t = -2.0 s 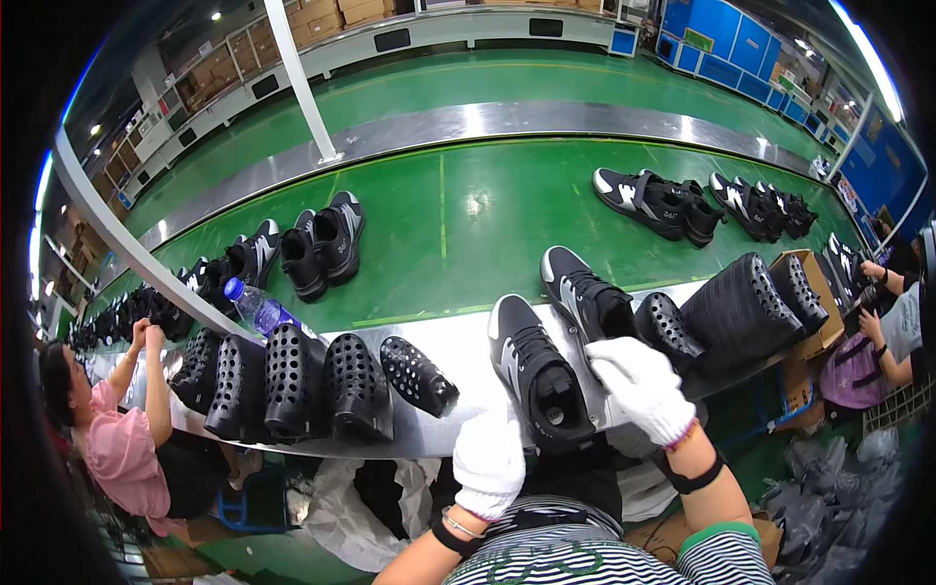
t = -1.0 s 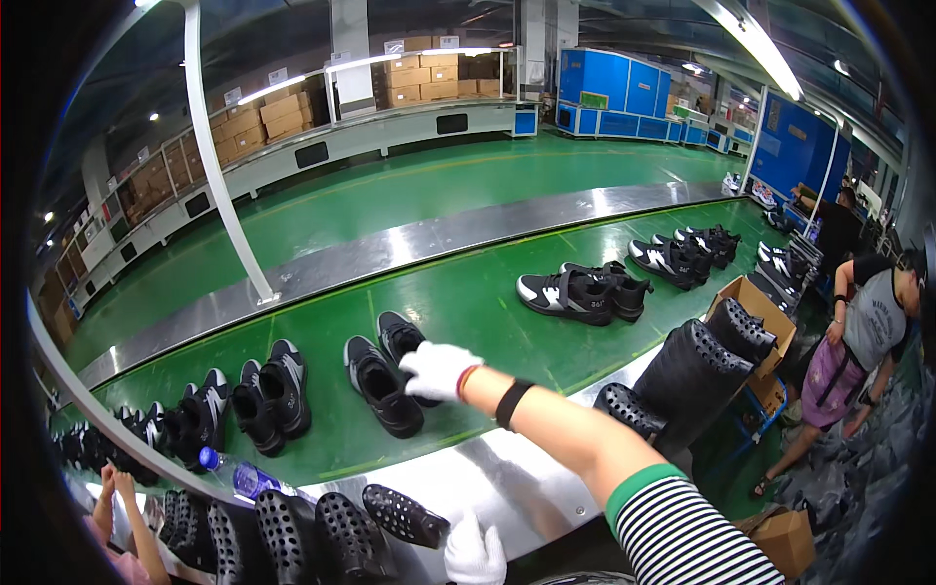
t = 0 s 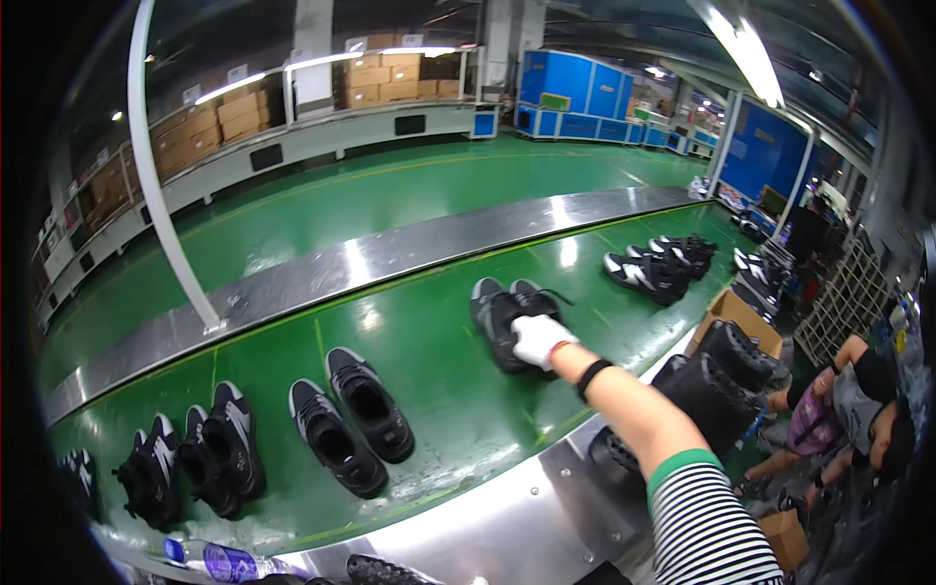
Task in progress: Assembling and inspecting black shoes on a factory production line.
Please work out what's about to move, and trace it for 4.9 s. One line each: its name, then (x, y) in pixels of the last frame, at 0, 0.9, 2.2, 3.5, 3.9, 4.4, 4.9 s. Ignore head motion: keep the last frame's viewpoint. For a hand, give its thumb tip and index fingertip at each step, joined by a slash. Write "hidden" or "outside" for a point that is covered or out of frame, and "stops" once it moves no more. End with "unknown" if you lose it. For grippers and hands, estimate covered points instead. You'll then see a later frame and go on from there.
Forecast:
black and grey sneaker: (499, 325) (470, 523) (471, 517) (467, 525) stops
black and grey sneaker: (538, 314) (574, 528) (565, 520) (550, 516) (562, 526) (545, 515) (544, 512)
black perforated shoe insert: (614, 450) (614, 450) (624, 444) (635, 517) (603, 529) hidden hidden
left hand: outside/(483, 576) (487, 556)/(452, 533) (572, 569)/(571, 552) (552, 531)/(543, 505) (554, 513)/(534, 513) (542, 517)/(528, 518) (543, 523)/(535, 523)
right hand: (513, 339)/(517, 329) outside/(535, 562) (653, 461)/(646, 456) (657, 530)/(665, 490) (616, 544)/(618, 505) (558, 549)/(565, 486) (536, 520)/(528, 500)

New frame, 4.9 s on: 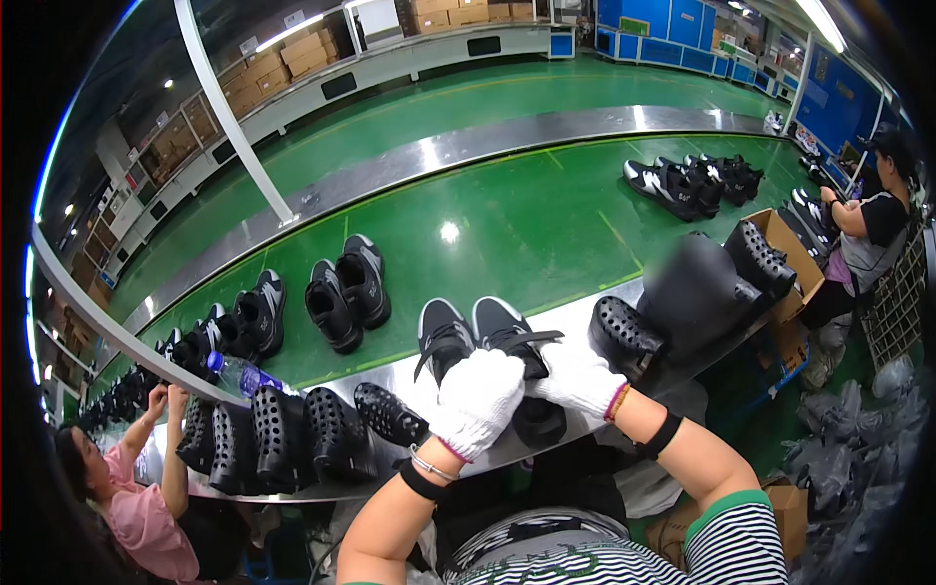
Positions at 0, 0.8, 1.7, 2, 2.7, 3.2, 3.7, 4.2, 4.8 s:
black and grey sneaker: (443, 345) (443, 345) (443, 345) (443, 345) (443, 345) (443, 345) (455, 368) (458, 393) (459, 400)
black and grey sneaker: (519, 366) (513, 398) (522, 375) (526, 346) stops
black perforated shoe insert: (389, 414) (389, 414) (389, 414) (379, 412) (418, 416) (435, 425) (547, 400) (482, 416) hidden
left hand: (516, 377)/(509, 376) (488, 423)/(501, 400) (490, 414)/(480, 395) (431, 432)/(401, 405) (435, 466)/(412, 442) (417, 434)/(409, 398) (464, 373)/(452, 348) (470, 394)/(467, 380) (473, 405)/(472, 390)
right hand: (516, 378)/(518, 362) (546, 384)/(538, 380) (558, 373)/(552, 345) (510, 394)/(500, 367) (432, 448)/(433, 408) (456, 470)/(463, 413) (560, 418)/(567, 376) (466, 424)/(492, 392) (475, 417)/(489, 380)

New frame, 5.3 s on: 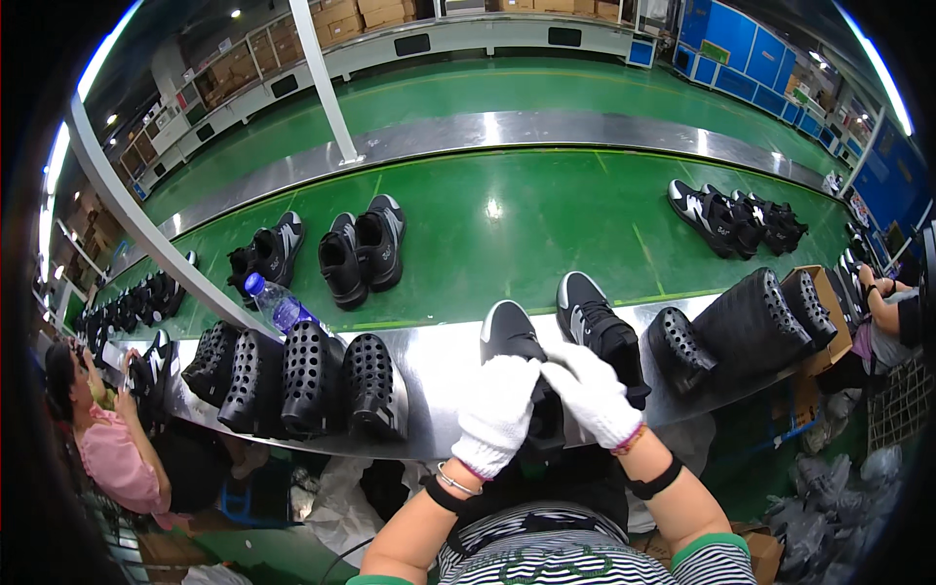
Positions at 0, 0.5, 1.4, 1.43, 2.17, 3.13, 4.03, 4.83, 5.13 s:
black and grey sneaker: (522, 373) (516, 378) (511, 385) (511, 385) (494, 311) (429, 248) stops
black and grey sneaker: (601, 336) (601, 336) (601, 336) (601, 336) (539, 283) (472, 234) stops
black and grey sneaker: (701, 218) (701, 218) (701, 218) (701, 218) (701, 218) (685, 223) (527, 278) (543, 354) (540, 346)
black and grey sneaker: (734, 219) (734, 219) (734, 219) (734, 219) (734, 219) (708, 209) (585, 305) (600, 360) (596, 354)
left hand: (527, 394)/(532, 365) (500, 411)/(495, 385) (484, 430)/(480, 410) (473, 431)/(467, 412) (483, 401)/(465, 380) (473, 439)/(469, 430) (492, 424)/(475, 396) (600, 437)/(602, 407) (581, 431)/(588, 398)
right hand: (548, 372)/(549, 350) (543, 371)/(537, 356) (577, 382)/(573, 362) (589, 385)/(587, 363) (503, 349)/(515, 329) (714, 230)/(721, 211) (560, 288)/(573, 287) (702, 374)/(689, 358) (699, 372)/(695, 364)

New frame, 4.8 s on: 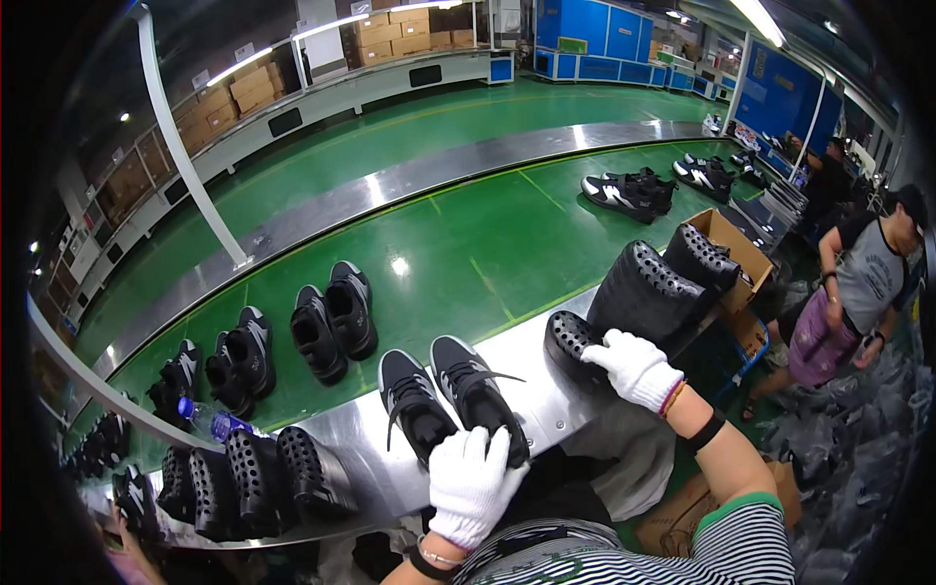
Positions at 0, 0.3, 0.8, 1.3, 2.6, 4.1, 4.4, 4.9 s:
black and grey sneaker: (477, 395) (476, 389) (469, 372) (469, 372) (485, 393) (483, 424) (500, 395) (492, 387)
black perforated shoe insert: (576, 342) (577, 344) (449, 428) (505, 376) (510, 398) hidden hidden hidden
left hand: (514, 462)/(500, 436) (496, 462)/(487, 430) (433, 424)/(428, 376) (468, 387)/(456, 359) (491, 393)/(489, 380) (473, 453)/(473, 433) (520, 447)/(487, 414) (512, 430)/(481, 411)
right hand: (609, 365)/(589, 355) (602, 364)/(596, 359) (504, 468)/(480, 446) (525, 406)/(532, 368) (500, 428)/(501, 375) (517, 458)/(516, 435) (525, 422)/(524, 386) (515, 399)/(524, 386)

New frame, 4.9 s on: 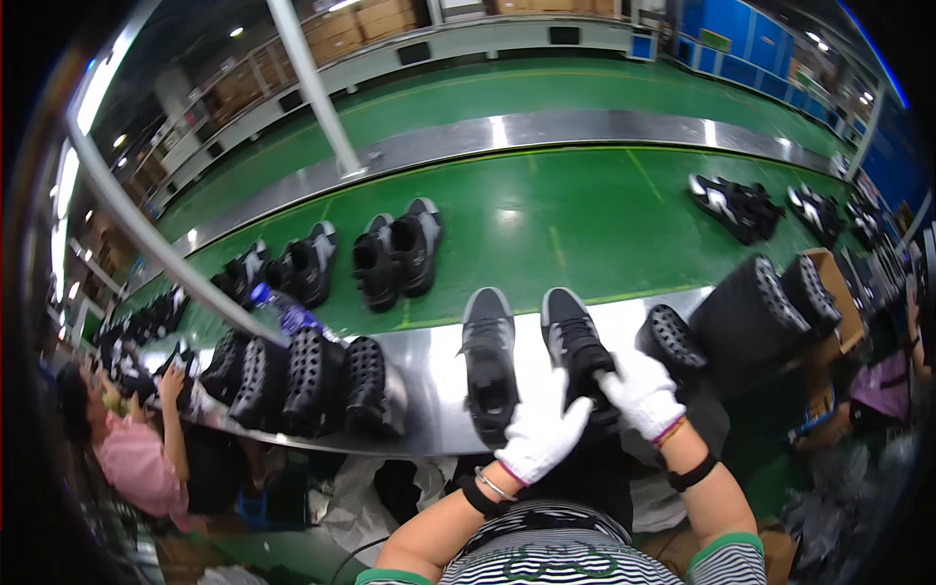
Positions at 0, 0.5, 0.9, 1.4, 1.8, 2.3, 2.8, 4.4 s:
black and grey sneaker: (490, 366) (490, 366) (490, 366) (490, 366) (495, 360) (502, 358) (499, 373) (511, 382)
black perforated shoe insert: (371, 382) (377, 380) (382, 378) (422, 396) (575, 368) (556, 426) (525, 395) hidden
left hand: (587, 406)/(563, 376) (381, 431)/(343, 409) (361, 438)/(328, 415) (389, 418)/(388, 396) (478, 393)/(475, 371) (497, 379)/(498, 351) (512, 378)/(514, 358) (489, 418)/(486, 390)
right hand: (600, 376)/(611, 366) (444, 422)/(438, 389) (383, 422)/(390, 391) (461, 467)/(451, 408) (584, 395)/(597, 353) (578, 438)/(590, 397) (508, 408)/(533, 369) (539, 374)/(533, 359)

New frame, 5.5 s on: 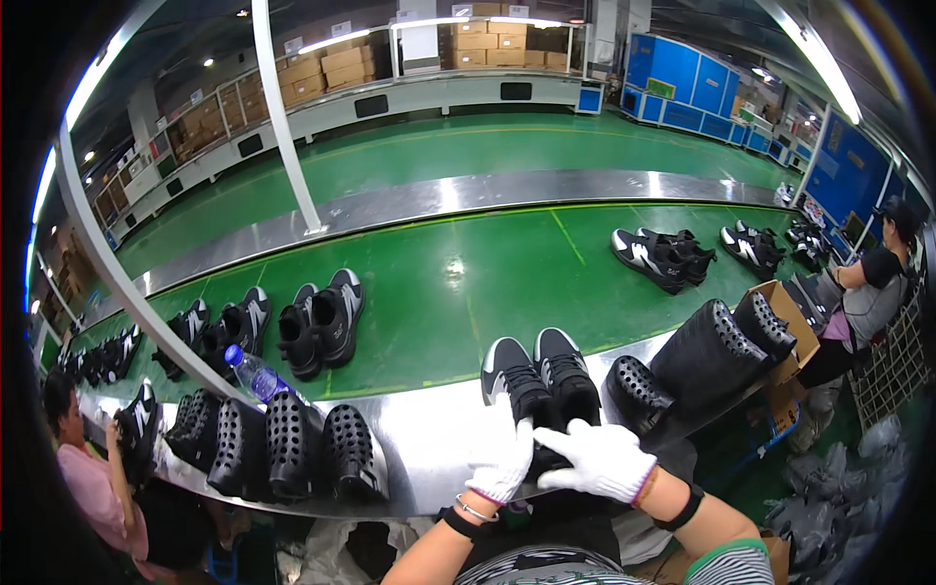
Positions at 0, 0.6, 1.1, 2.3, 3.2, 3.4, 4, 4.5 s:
black and grey sneaker: (519, 395) (392, 306) stops
black and grey sneaker: (567, 383) (442, 291) (425, 294) stops
black and grey sneaker: (648, 260) (648, 260) (644, 262) (484, 303) (492, 403) stops
black and grey sneaker: (682, 254) (682, 254) (670, 252) (550, 339) (531, 414) (526, 412) (539, 386) (539, 386)
black perforated shoe insert: (639, 389) (639, 389) (639, 389) hidden (637, 390) (639, 387) (536, 442) (553, 446)
left hand: (521, 429)/(502, 405) (461, 468)/(450, 445) (454, 483)/(446, 465) (464, 458)/(444, 438) (556, 489)/(554, 463) (552, 481)/(550, 453) (543, 469)/(511, 393) (530, 439)/(515, 408)
right hand: (545, 477)/(549, 434) (442, 291)/(450, 289) (675, 242)/(679, 243) (518, 298)/(520, 291) (668, 418)/(657, 404) (653, 415)/(650, 408) (586, 479)/(581, 467) (570, 478)/(578, 437)

